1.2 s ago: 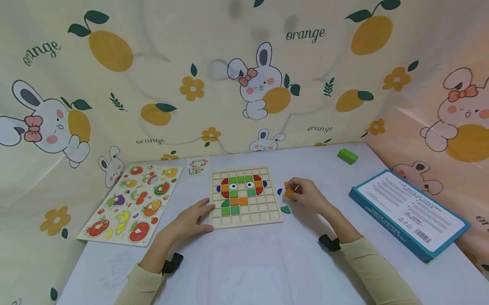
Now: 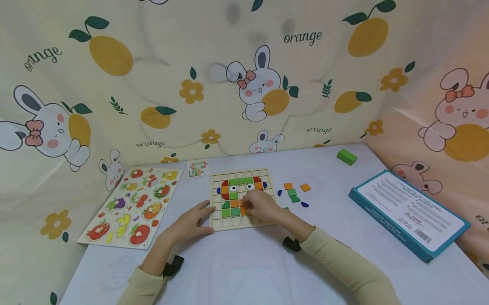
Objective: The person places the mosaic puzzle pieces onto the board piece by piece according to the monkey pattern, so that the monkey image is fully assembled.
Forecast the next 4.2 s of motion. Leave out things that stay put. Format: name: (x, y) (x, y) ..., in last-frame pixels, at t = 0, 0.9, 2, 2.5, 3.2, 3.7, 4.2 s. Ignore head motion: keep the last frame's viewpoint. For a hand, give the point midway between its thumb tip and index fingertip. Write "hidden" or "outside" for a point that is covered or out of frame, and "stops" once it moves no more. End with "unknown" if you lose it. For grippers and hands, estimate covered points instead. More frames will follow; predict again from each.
right hand: (248, 209) (276, 197) (306, 205) (306, 206) (296, 199) (288, 212) (295, 211)

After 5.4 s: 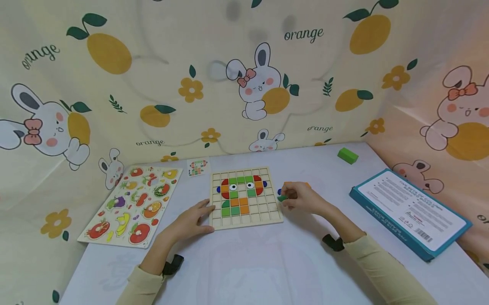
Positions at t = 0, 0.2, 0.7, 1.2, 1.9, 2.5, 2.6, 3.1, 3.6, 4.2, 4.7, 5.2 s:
green quarter-circle tile: (282, 198) (279, 199) (266, 200) (253, 204) (253, 208) stops
green square tile: (291, 191) (291, 191) (291, 191) (291, 191) (291, 191) (291, 191) (291, 191) (291, 191) (291, 191) (290, 190) (247, 209) (235, 220)
right hand: (287, 202) (281, 200) (269, 198) (257, 203) (255, 207) (256, 208) (257, 208) (289, 186) (296, 190) (295, 190) (251, 207) (238, 218)

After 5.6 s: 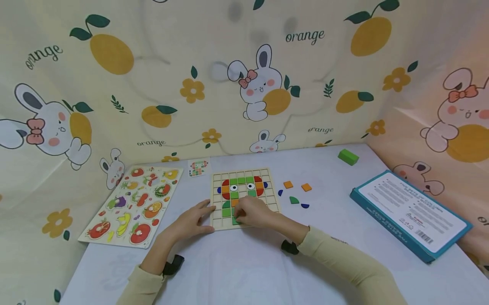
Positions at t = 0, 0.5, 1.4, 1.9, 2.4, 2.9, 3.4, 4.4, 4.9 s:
orange square tile: (306, 187) (306, 187) (306, 187) (306, 189) (290, 191) (246, 217) stops
right hand: (240, 220) (269, 194) (310, 187) (309, 191) (292, 191) (250, 217) (249, 218) (293, 181) (294, 185)

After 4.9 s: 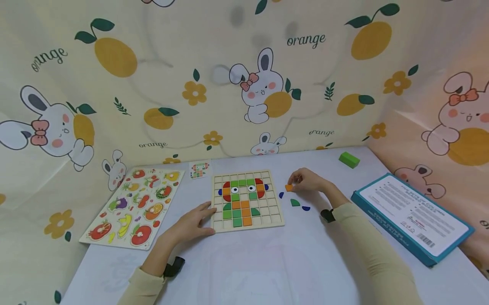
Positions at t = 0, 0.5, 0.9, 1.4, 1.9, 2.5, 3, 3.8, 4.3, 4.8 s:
orange square tile: (290, 187) (289, 187) (282, 186) (234, 215) (226, 223) stops
green quarter-circle tile: (295, 202) (295, 202) (295, 202) (295, 202) (295, 202) (295, 202) (295, 202) (291, 201) (234, 213) (219, 218)
right hand: (295, 187) (295, 187) (283, 187) (238, 212) (228, 221) (238, 212) (291, 198) (291, 201) (241, 211) (221, 216)

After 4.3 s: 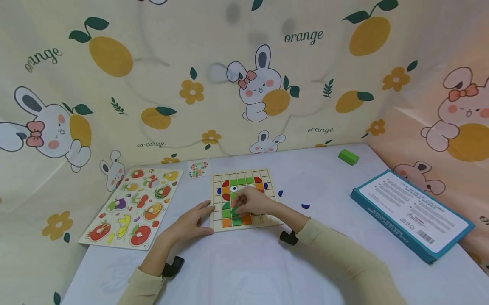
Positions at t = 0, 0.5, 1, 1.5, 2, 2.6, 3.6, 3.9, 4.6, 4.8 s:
green quarter-circle tile: (234, 212) (219, 218) (218, 216) (218, 212) (218, 223) stops
right hand: (240, 210) (221, 215) (222, 214) (222, 212) (221, 220) (225, 223) (225, 236) (226, 236) (303, 206) (310, 209)

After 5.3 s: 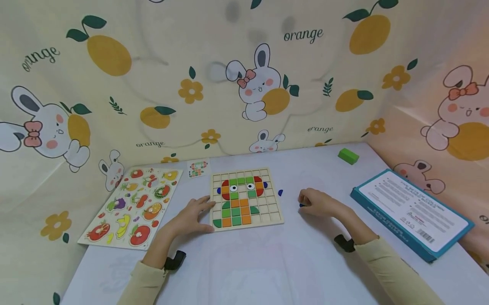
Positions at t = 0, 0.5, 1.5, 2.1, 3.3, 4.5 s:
blue semicircle tile: (302, 205) (302, 207) (225, 207) (217, 216) stops
right hand: (304, 207) (306, 208) (230, 205) (219, 212) (224, 216) (284, 194)

